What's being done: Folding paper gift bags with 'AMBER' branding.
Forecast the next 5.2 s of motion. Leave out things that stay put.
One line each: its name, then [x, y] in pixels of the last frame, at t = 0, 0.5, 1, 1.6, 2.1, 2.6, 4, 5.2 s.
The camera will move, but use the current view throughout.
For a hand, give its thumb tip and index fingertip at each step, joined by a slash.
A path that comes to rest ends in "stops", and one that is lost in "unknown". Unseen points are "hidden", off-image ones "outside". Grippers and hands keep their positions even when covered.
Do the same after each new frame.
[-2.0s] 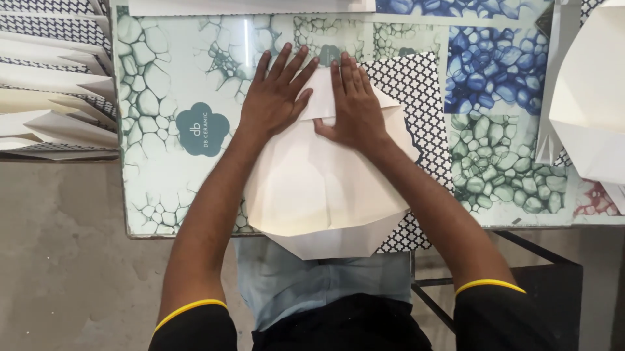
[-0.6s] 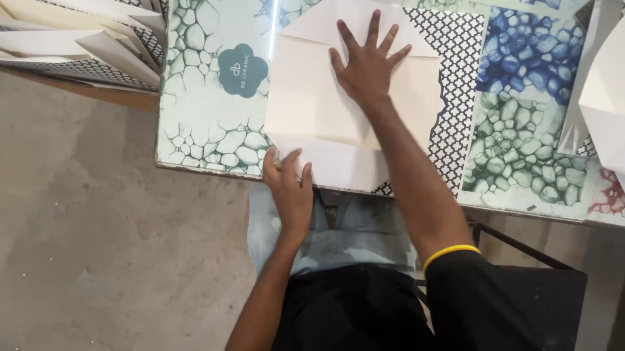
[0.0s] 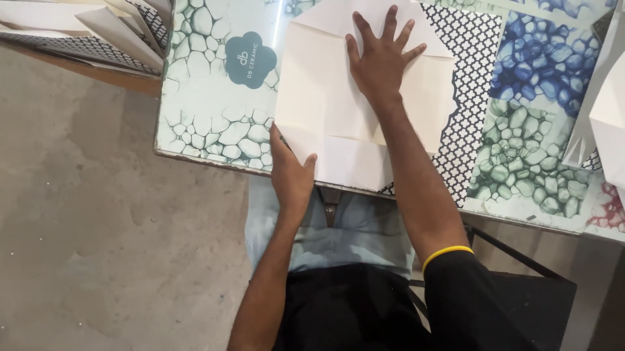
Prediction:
white AMBER paper bag with black lattice pattern: [381, 100] [405, 99] [404, 104] [390, 123] [380, 114] [385, 118] [370, 129] [358, 133]
left hand: [315, 155]/[271, 124] [330, 150]/[337, 116] [356, 157]/[357, 123] [315, 139]/[311, 105] [350, 188]/[351, 163] [348, 166]/[349, 134] [451, 117]/[426, 159] [291, 157]/[250, 134]
right hand: [348, 41]/[356, 14] [358, 4]/[359, 4] [350, 34]/[345, 2] [449, 64]/[434, 47] [462, 71]/[443, 49] [441, 56]/[438, 53] [353, 138]/[356, 104] [363, 140]/[382, 102]

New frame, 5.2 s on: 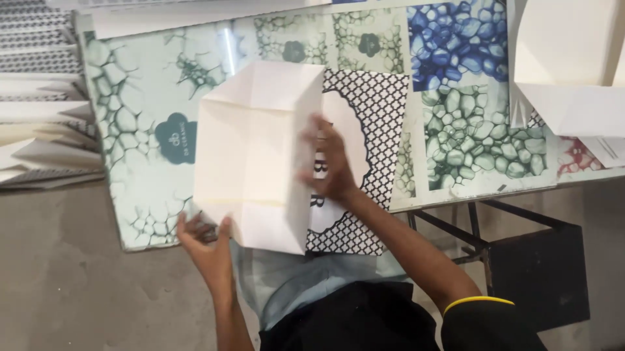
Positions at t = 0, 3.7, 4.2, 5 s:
white AMBER paper bag with black lattice pattern: [298, 161] [589, 56] stops
white AMBER paper bag with black lattice pattern: hidden outside outside [304, 197]
left hand: [229, 217]/[180, 210] outside [246, 12]/outside [207, 113]/[221, 86]
right hand: [288, 181]/[296, 138] outside [527, 134]/[510, 109] [408, 105]/[437, 61]

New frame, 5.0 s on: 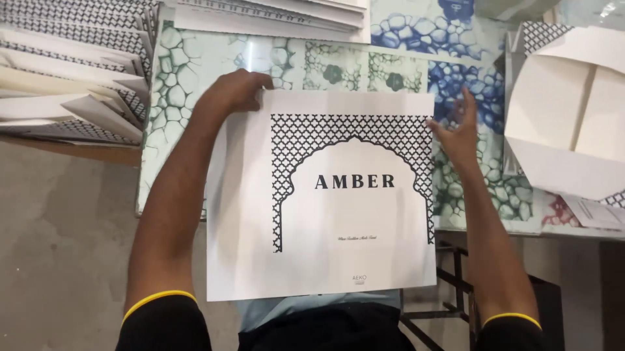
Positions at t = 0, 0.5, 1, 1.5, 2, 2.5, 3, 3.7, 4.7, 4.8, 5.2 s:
white AMBER paper bag with black lattice pattern: [322, 195] [319, 196] [320, 198] [320, 193] [317, 184] [341, 165] outside [349, 119] [454, 108] [447, 110] [469, 152]
left hand: [254, 107]/[270, 88] [260, 122]/[263, 114] [337, 153]/[339, 119] [245, 131]/[237, 96] [313, 119]/[314, 104] [411, 78]/[380, 80] unknown
right hand: [422, 126]/[447, 94] [378, 115]/[378, 105] [357, 148]/[360, 114] [393, 116]/[406, 95] [423, 80]/[435, 105] [475, 201]/[479, 172] [617, 209]/[617, 165] [340, 211]/[359, 155] [373, 189]/[546, 176] [376, 191]/[514, 143] [422, 209]/[456, 175]

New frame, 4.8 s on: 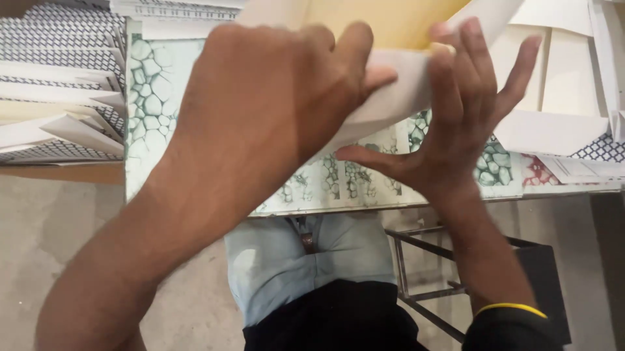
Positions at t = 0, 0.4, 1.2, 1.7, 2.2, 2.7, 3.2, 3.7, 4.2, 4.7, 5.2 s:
white AMBER paper bag with black lattice pattern: [395, 54] [421, 90] [430, 103] [406, 106] [394, 107] [425, 110] [450, 101] [421, 90] [445, 82] [323, 71] [326, 60]
left hand: [389, 75]/[334, 62] [335, 223]/[364, 97] [384, 190]/[411, 86] [179, 346]/[267, 260] [279, 330]/[321, 281] [326, 201]/[319, 157] [410, 191]/[365, 142] [440, 261]/[401, 200] [442, 131]/[386, 101] [383, 144]/[345, 62] [347, 139]/[342, 123]
right hand: [354, 154]/[455, 74] [396, 162]/[422, 125] [472, 175]/[496, 133] [462, 180]/[476, 138] [454, 185]/[467, 139] [505, 206]/[504, 145] [472, 239]/[500, 176] [437, 218]/[445, 211] [496, 160]/[537, 132] [450, 124]/[498, 89] [344, 102]/[389, 20]

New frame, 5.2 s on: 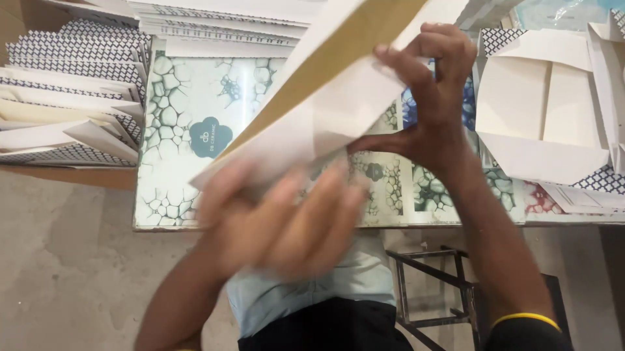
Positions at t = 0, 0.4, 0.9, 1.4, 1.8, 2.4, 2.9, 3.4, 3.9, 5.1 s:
white AMBER paper bag with black lattice pattern: [332, 88] [392, 109] [419, 115] [428, 123] [422, 122] [434, 125] [425, 111] [309, 136] [324, 186] [302, 187]
left hand: [351, 159]/[346, 145] [358, 282]/[380, 184] [366, 213]/[374, 127] [351, 218]/[313, 167] [335, 211]/[284, 176] [356, 259]/[345, 234] [326, 202]/[307, 190] [120, 84]/[108, 83] [286, 93]/[273, 98] [234, 113]/[218, 87]
right hand: [349, 124]/[389, 53] [390, 174]/[404, 91] [494, 207]/[495, 171] [437, 233]/[455, 213] [417, 235]/[448, 220] [472, 232]/[487, 201] [422, 173]/[430, 151] [388, 64]/[408, 39] [319, 97]/[346, 103] [352, 117]/[374, 88]

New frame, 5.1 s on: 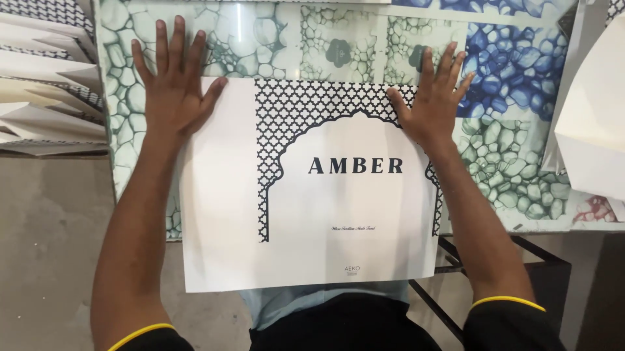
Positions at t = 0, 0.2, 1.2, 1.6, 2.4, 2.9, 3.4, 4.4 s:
white AMBER paper bag with black lattice pattern: [312, 183] [311, 178] [311, 171] [330, 185] [375, 278] [360, 204] [316, 163] [331, 199]
left hand: [225, 77]/[201, 32] [227, 74]/[197, 29] [232, 158]/[194, 136] [264, 187]/[220, 155] [312, 280]/[246, 202] [256, 173]/[225, 144] [222, 138]/[197, 114] [192, 137]/[183, 134]
right hand: [390, 89]/[430, 48] [386, 88]/[427, 48] [364, 87]/[382, 62] [266, 95]/[290, 88] [254, 142]/[276, 124] [262, 96]/[283, 37] [383, 102]/[433, 57] [568, 123]/[507, 143]

